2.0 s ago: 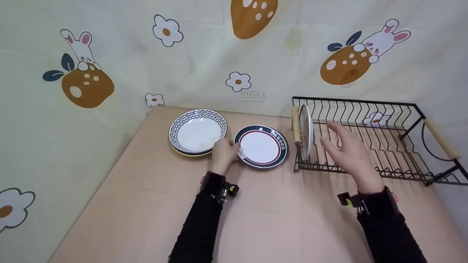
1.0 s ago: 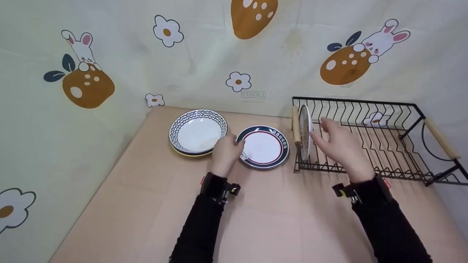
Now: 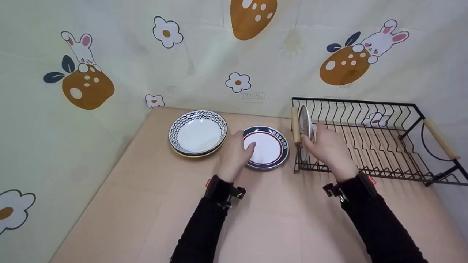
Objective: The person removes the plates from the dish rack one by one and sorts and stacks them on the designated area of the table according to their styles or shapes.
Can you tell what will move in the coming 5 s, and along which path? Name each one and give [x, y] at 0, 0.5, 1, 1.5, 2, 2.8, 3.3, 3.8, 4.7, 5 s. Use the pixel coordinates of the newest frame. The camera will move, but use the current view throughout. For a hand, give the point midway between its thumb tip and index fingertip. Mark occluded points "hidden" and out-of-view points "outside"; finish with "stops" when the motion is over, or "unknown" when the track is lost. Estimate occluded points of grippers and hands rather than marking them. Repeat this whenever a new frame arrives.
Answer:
white plate with orange sunburst pattern: [305, 133] [305, 133] [304, 133] [304, 132] [306, 131] [324, 119] [332, 114] [324, 119] [306, 129] [304, 131]
left hand: [246, 140] [250, 140] [253, 141] [257, 143] [260, 143] [260, 137] stops
right hand: [306, 135] [303, 137] [304, 141] [305, 140] [310, 136] [337, 125] [349, 123] [345, 127] [326, 137] [324, 137]

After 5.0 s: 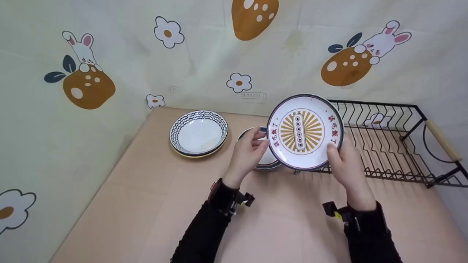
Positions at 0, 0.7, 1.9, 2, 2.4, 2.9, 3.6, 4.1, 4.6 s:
white plate with orange sunburst pattern: [305, 132] [297, 136] [283, 135] [280, 134] [270, 129] [261, 128] [256, 135] [255, 140] [254, 144]
left hand: [262, 135] [263, 139] [250, 139] [247, 138] [239, 135] [232, 134] [229, 139] [228, 143] [229, 146]

